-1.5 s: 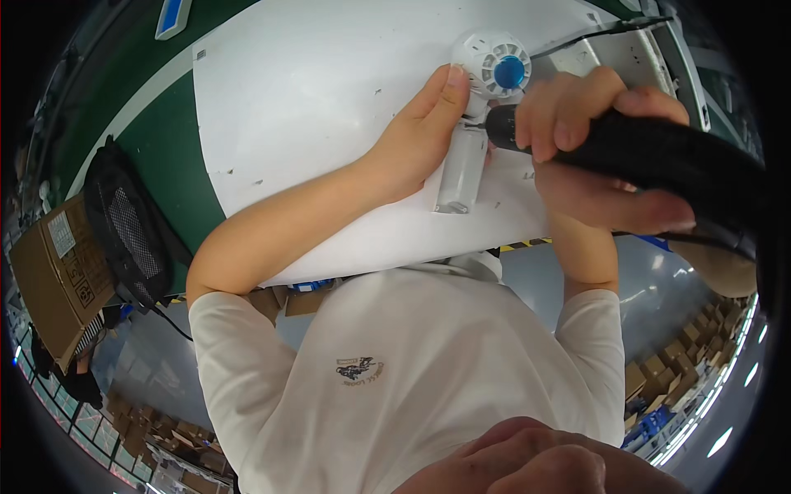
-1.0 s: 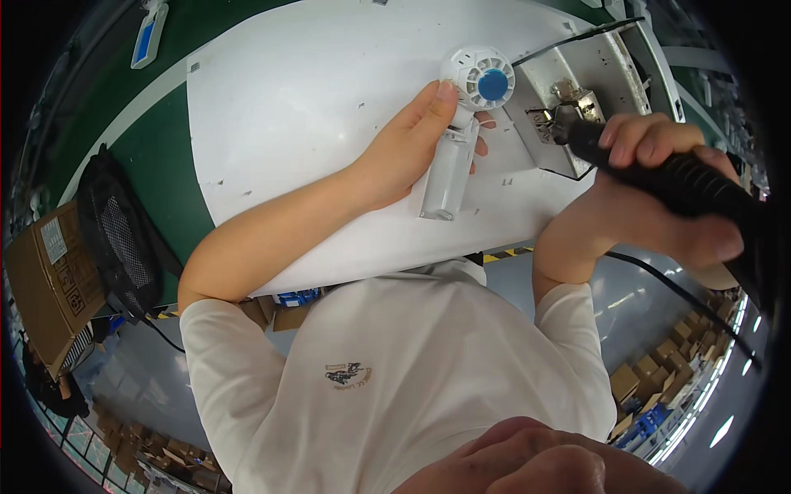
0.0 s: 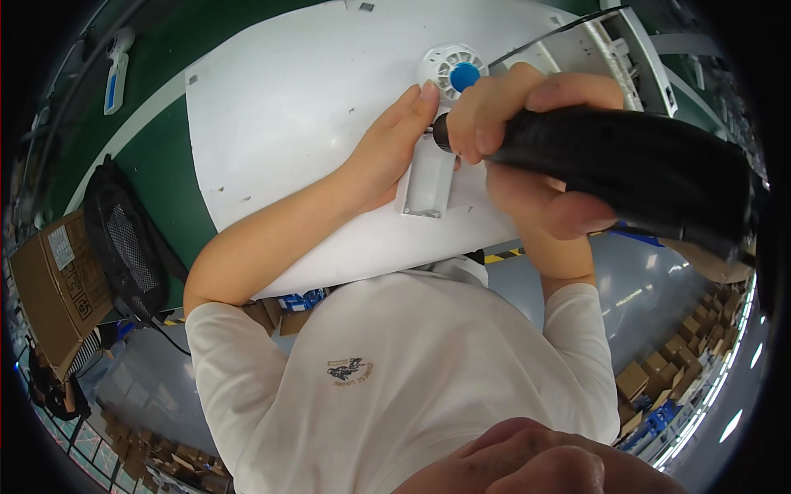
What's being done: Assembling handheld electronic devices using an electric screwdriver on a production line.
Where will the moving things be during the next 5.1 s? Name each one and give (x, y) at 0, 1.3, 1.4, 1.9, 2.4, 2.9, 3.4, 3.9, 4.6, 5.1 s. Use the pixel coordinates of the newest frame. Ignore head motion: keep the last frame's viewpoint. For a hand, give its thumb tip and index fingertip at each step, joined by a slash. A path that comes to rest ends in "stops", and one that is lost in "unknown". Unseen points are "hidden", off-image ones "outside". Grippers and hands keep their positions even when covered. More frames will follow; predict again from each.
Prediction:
black electric screwdriver: (599, 158) (700, 260) (699, 269) (666, 282) (610, 202) (588, 154) (669, 165) (601, 165) (604, 192) (708, 194)
white handheld fan: (439, 130) (68, 147) stops
white handheld fan: hidden outside outside (417, 121) (444, 138) (448, 143) (444, 139) (447, 140) (442, 145) (330, 53)
left hand: (438, 90)/(464, 98) outside outside (445, 94)/(446, 79) (424, 87)/(457, 94) (430, 90)/(460, 98) (427, 84)/(463, 100) (428, 84)/(465, 95) (430, 90)/(459, 103) outside
right hand: (640, 240)/(551, 89) (671, 334)/(691, 210) (670, 343)/(692, 220) (673, 365)/(701, 261) (648, 307)/(614, 155) (638, 254)/(564, 116) (713, 264)/(699, 129) (644, 272)/(579, 112) (606, 275)/(514, 127) (679, 211)/(662, 104)

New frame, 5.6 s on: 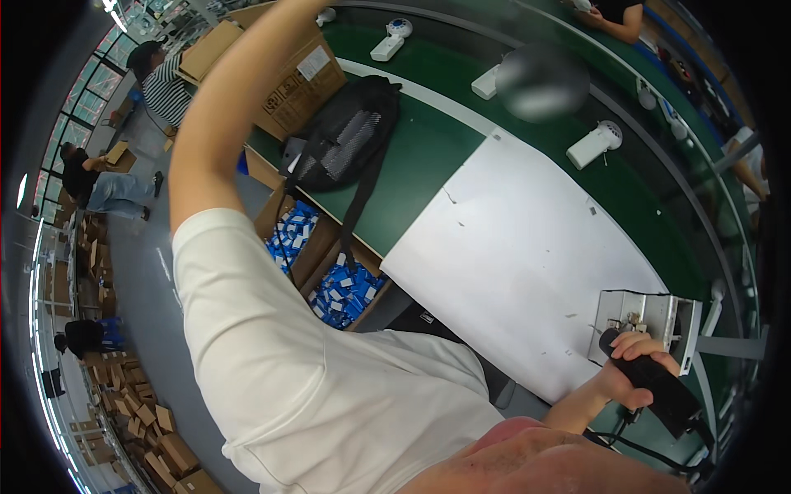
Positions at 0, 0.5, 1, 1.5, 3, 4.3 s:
black electric screwdriver: (653, 378) (636, 368) (630, 365) (627, 391) (650, 419) (651, 393)
white handheld fan with blue battery: (325, 16) (287, 29) (264, 39) (249, 47) (558, 287) (595, 333)
left hand: outside (313, 44)/(294, 50) (281, 55)/(270, 61) (273, 46)/(257, 48) (553, 290)/(548, 253) (594, 348)/(603, 335)
right hand: (647, 409)/(660, 352) (625, 396)/(645, 344) (624, 403)/(644, 348) (599, 416)/(636, 366) (630, 461)/(661, 402) (642, 443)/(667, 378)

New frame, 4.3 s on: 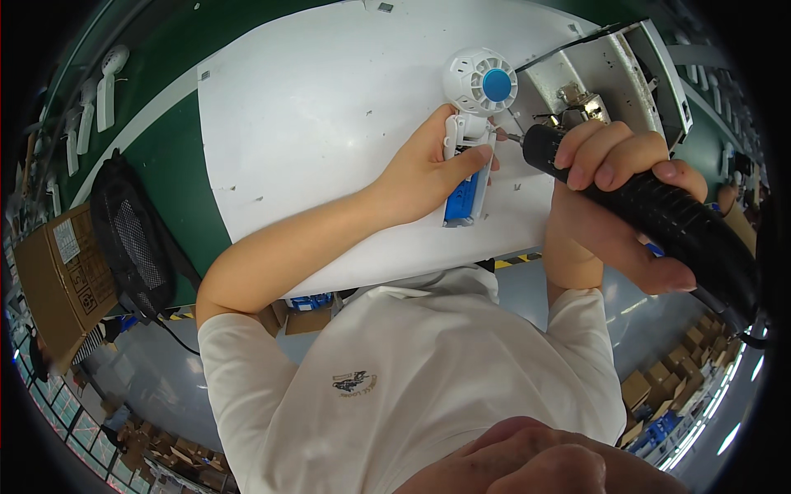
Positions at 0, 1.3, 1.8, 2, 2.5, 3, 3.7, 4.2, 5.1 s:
black electric screwdriver: (649, 212) (677, 208) (647, 176) (644, 152) (615, 150) (726, 272) (697, 209) (666, 242) (624, 141)
white handheld fan with blue battery: (472, 133) (468, 129) (475, 132) (475, 137) (466, 143) (268, 14) (113, 63) stops
white handheld fan: hidden hidden hidden hidden hidden outside outside (450, 115) (465, 130)
left hand: (488, 157)/(489, 123) (485, 128)/(493, 110) (490, 141)/(492, 117) (489, 146)/(490, 119) (492, 144)/(489, 116) (329, 1)/(312, 2) outside (444, 81)/(454, 84) (463, 97)/(483, 107)
right hand: (676, 316)/(671, 174) (713, 327)/(711, 164) (670, 306)/(650, 126) (675, 265)/(617, 98) (659, 243)/(586, 93) (719, 331)/(738, 206) (720, 288)/(728, 169) (689, 345)/(728, 227) (665, 235)/(609, 84)

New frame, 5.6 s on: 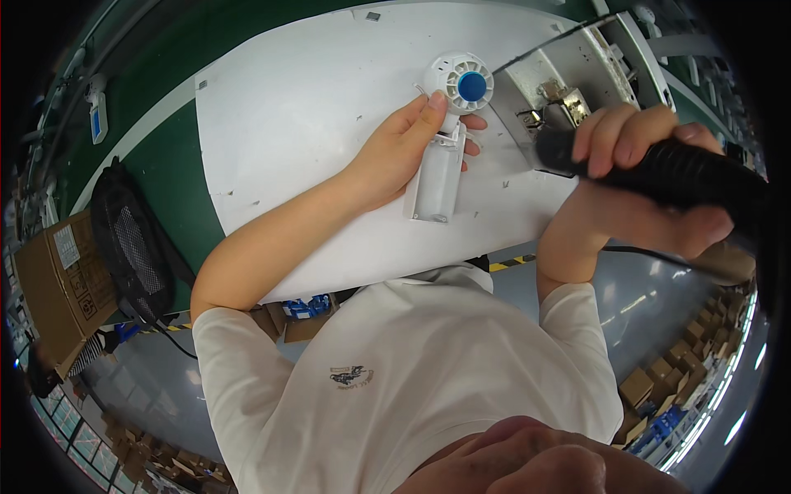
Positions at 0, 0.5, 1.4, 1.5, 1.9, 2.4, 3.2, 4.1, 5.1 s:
black electric screwdriver: (661, 175) (593, 144) (701, 213) (699, 230) (685, 241) (636, 207) (597, 131) (588, 132) (703, 233)
white handheld fan: (447, 135) (428, 140) (72, 152) (59, 158) stops
white handheld fan: hidden hidden outside outside outside (445, 140) (439, 137) (432, 146) (84, 109)
left hand: (438, 90)/(473, 113) (436, 91)/(467, 112) outside outside outside (438, 85)/(449, 86) (437, 90)/(459, 94) (440, 88)/(465, 96) outside
right hand: (718, 261)/(700, 134) (651, 236)/(585, 94) (700, 232)/(691, 121) (691, 276)/(681, 144) (681, 301)/(670, 174) (672, 296)/(649, 164) (649, 208)/(552, 71) (649, 204)/(563, 86) (679, 289)/(677, 161)

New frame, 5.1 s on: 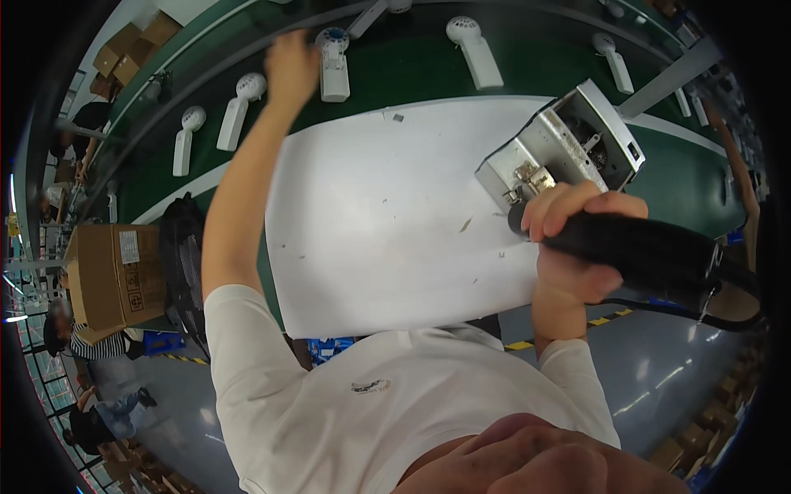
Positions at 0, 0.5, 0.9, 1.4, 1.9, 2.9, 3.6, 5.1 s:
black electric screwdriver: (618, 247) (605, 275) (602, 283) (604, 283) (586, 266) (530, 206) (546, 215) (594, 247)
white handheld fan with dark blue grille: hidden (392, 43) (373, 56) (175, 176) stops
white handheld fan: (475, 52) (475, 52) (475, 52) (407, 51) (436, 211) (418, 215) (417, 218) (237, 136)
white handheld fan: (613, 62) (613, 62) (613, 62) (613, 62) (613, 62) hidden hidden (402, 57)
left hand: (317, 52)/(303, 34) (410, 78)/(407, 74) (398, 103)/(390, 94) (414, 47)/(384, 36) (437, 183)/(452, 177) (451, 185)/(466, 176) (448, 180)/(468, 177) (405, 36)/(385, 26)
right hand: (595, 296)/(591, 199) (565, 327)/(569, 227) (550, 339)/(566, 235) (568, 334)/(571, 229) (625, 347)/(601, 235) (575, 260)/(505, 180) (595, 264)/(529, 177) (622, 294)/(599, 202)

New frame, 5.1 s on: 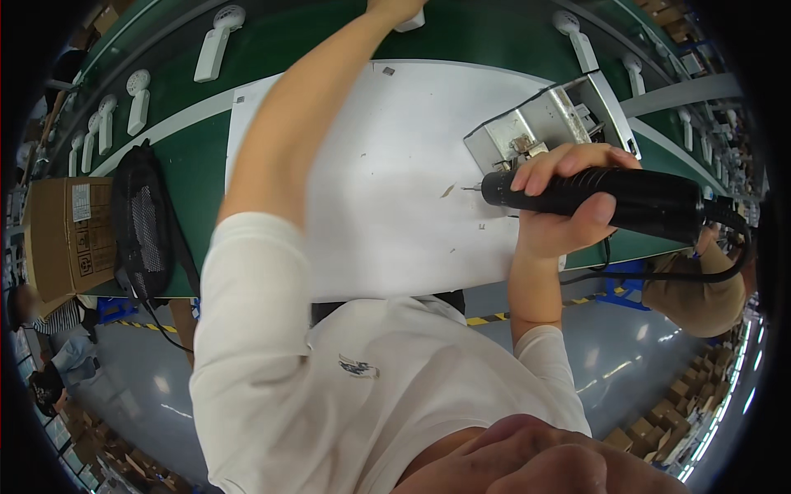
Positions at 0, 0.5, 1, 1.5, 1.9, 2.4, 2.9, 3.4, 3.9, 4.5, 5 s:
black electric screwdriver: (599, 198) (583, 209) (550, 149) (539, 136) (592, 159) (541, 140) (540, 145) (523, 123) (629, 181) (606, 188) (594, 196)
white handheld fan: (408, 15) (448, 162) (443, 150) (440, 145) (443, 145) (435, 136) (436, 133) (432, 129) (356, 56) (214, 37) (214, 37)
white handheld fan: (575, 40) (575, 40) (575, 40) (575, 40) (575, 40) (575, 40) (575, 40) (575, 40) (575, 40) outside (437, 161)
left hand: outside (448, 134)/(463, 143) (447, 130)/(463, 142) (451, 137)/(460, 141) (458, 144)/(459, 139) (448, 128)/(461, 133) (451, 130)/(463, 133) (449, 133)/(461, 137) (360, 49)/(338, 18) (409, 6)/outside (439, 123)/(441, 125)
right hand: (625, 246)/(606, 156) (643, 286)/(636, 180) (602, 179)/(567, 112) (585, 169)/(531, 104) (649, 207)/(617, 124) (595, 172)/(551, 101) (599, 187)/(548, 111) (567, 167)/(508, 99) (619, 173)/(613, 123) (631, 225)/(605, 150) (649, 263)/(621, 160)

